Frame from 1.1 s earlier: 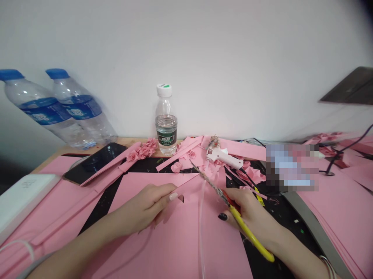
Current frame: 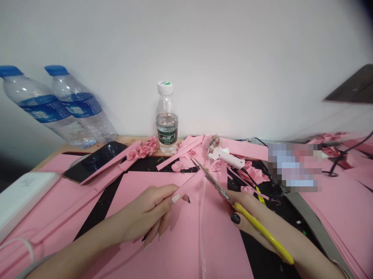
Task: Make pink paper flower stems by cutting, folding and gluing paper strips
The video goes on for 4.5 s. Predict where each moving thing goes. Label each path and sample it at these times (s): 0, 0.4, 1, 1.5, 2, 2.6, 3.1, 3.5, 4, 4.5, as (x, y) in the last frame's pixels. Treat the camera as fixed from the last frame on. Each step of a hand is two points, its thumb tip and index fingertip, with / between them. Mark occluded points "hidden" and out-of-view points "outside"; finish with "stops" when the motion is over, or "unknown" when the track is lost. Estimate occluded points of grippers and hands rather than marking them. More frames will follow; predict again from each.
scissors with red and yellow handles: (231, 203) (231, 201) (231, 203) (231, 202) (230, 203) (229, 202) (228, 201) (231, 194) (234, 193) (246, 203)
folded pink paper strip: (177, 194) (177, 193) (176, 192) (176, 192) (176, 193) (176, 192) (175, 191) (174, 190) (169, 187) (161, 191)
left hand: (179, 195)/(183, 208) (179, 195)/(182, 208) (176, 194)/(181, 205) (176, 194)/(181, 204) (177, 196)/(181, 208) (177, 194)/(181, 207) (176, 192)/(181, 204) (177, 192)/(183, 200) (175, 180)/(185, 185) (171, 179)/(174, 192)
right hand: (224, 214)/(229, 219) (227, 213)/(230, 220) (223, 212)/(232, 222) (225, 211)/(229, 221) (220, 209)/(233, 224) (218, 208)/(238, 223) (213, 208)/(236, 217) (227, 211)/(235, 213) (231, 202)/(234, 211) (265, 180)/(261, 252)

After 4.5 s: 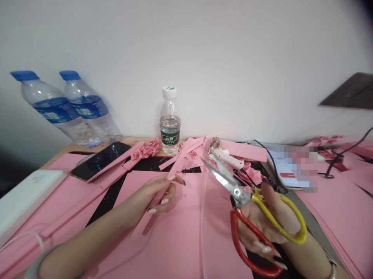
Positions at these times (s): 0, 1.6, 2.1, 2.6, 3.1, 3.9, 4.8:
scissors with red and yellow handles: (245, 200) (244, 188) (241, 183) (298, 174) (294, 169) (242, 190) (231, 194)
folded pink paper strip: (164, 189) (161, 194) (171, 210) (167, 199) (168, 201) (166, 202) (173, 201)
thin pink paper offcut: hidden (173, 185) (193, 210) (238, 166) (220, 146) stops
left hand: (174, 178)/(176, 190) (175, 178)/(181, 175) (185, 203)/(198, 208) (178, 180)/(190, 183) (179, 178)/(179, 190) (178, 174)/(172, 203) (184, 190)/(188, 182)
right hand: (262, 179)/(258, 246) (247, 212)/(233, 213) (226, 193)/(222, 185) (261, 168)/(263, 162) (266, 163)/(264, 166) (227, 190)/(232, 192) (225, 196)/(232, 195)

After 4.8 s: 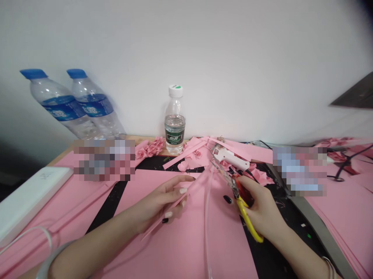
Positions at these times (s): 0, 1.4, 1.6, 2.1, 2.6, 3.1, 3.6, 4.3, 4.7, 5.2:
scissors with red and yellow handles: (237, 195) (225, 208) (224, 209) (224, 212) (223, 213) (224, 213) (224, 213) (232, 208) (228, 207) (221, 206)
folded pink paper strip: (178, 201) (180, 184) (179, 185) (177, 186) (176, 189) (176, 190) (177, 191) (181, 191) (183, 190) (201, 211)
left hand: (189, 190)/(193, 182) (189, 189)/(190, 195) (189, 189)/(191, 195) (191, 191)/(192, 197) (190, 194)/(191, 202) (189, 195)/(190, 202) (192, 195)/(191, 200) (192, 194)/(194, 205) (192, 193)/(192, 202) (214, 225)/(213, 230)
right hand: (230, 197)/(238, 196) (230, 215)/(235, 215) (229, 218)/(235, 217) (224, 221)/(234, 217) (219, 228)/(234, 220) (219, 227)/(236, 220) (218, 225)/(236, 220) (224, 223)/(240, 217) (224, 218)/(236, 214) (203, 222)/(216, 210)

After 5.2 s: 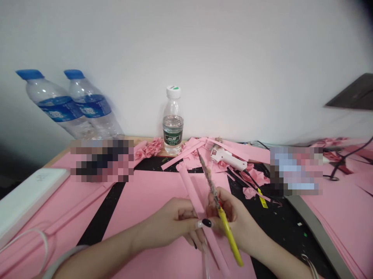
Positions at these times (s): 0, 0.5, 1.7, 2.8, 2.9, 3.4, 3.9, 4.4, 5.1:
scissors with red and yellow handles: (219, 206) (233, 197) (230, 203) (225, 210) (227, 206) (238, 189) (232, 197) (226, 205) (227, 203)
folded pink paper strip: (199, 211) (201, 216) (199, 210) (199, 209) (199, 209) (186, 207) (196, 216) (199, 220) (199, 220)
left hand: (211, 225)/(210, 230) (207, 216)/(202, 227) (207, 212)/(201, 223) (206, 211)/(201, 218) (206, 211)/(200, 218) (188, 210)/(188, 211) (200, 226)/(195, 230) (205, 229)/(190, 236) (204, 227)/(187, 234)
right hand: (200, 222)/(214, 210) (210, 200)/(217, 202) (211, 204)/(218, 200) (207, 212)/(215, 211) (209, 208)/(215, 207) (220, 191)/(227, 190) (223, 199)/(231, 215) (217, 210)/(229, 221) (219, 205)/(230, 219)

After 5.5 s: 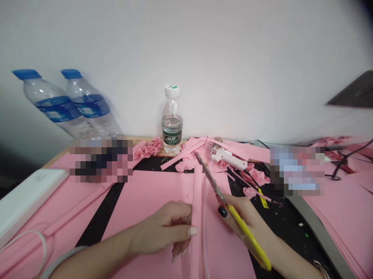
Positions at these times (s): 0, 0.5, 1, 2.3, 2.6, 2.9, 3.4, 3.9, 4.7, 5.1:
scissors with red and yellow handles: (225, 204) (239, 187) (259, 152) (246, 154) stops
folded pink paper strip: (196, 221) (183, 201) (172, 185) (167, 181) (166, 187) (170, 190) (172, 201) (178, 200) (181, 215) (177, 219)
folded pink paper strip: (182, 155) (182, 155) (182, 155) (182, 155) (172, 159) (195, 154) (181, 209) (180, 198) (185, 212) (180, 216)
left hand: (201, 229)/(183, 234) (188, 206)/(179, 212) (178, 188)/(169, 189) (170, 179)/(168, 191) (169, 180)/(168, 195) (170, 183)/(164, 203) (185, 181)/(195, 191) (187, 186)/(189, 197) (193, 206)/(195, 224) (195, 208)/(194, 224)
right hand: (215, 206)/(231, 220) (228, 190)/(241, 200) (259, 159)/(262, 153) (195, 154)/(186, 155) (183, 156)/(174, 157) (216, 147)/(205, 143) (190, 204)/(175, 190) (205, 203)/(193, 178) (209, 188)/(204, 168) (210, 185)/(201, 168)

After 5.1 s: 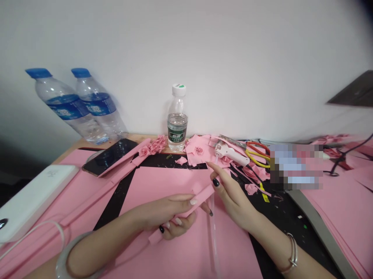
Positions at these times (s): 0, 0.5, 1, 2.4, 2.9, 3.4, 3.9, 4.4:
folded pink paper strip: (185, 211) (186, 210) hidden (175, 188) (178, 188) (181, 189) (181, 191) hidden
folded pink paper strip: (189, 208) (190, 206) (189, 209) (182, 188) (185, 189) (187, 190) (186, 190) hidden
white hot glue gun: (232, 154) (232, 154) (232, 154) (253, 137) (261, 154) (239, 173) (228, 181) (231, 178)
right hand: (215, 180)/(206, 164) (216, 176)/(209, 176) (220, 177)/(216, 182) (251, 149)/(252, 159) (255, 162)/(253, 148) (230, 181)/(231, 185) (219, 190)/(222, 199) (223, 184)/(226, 194)

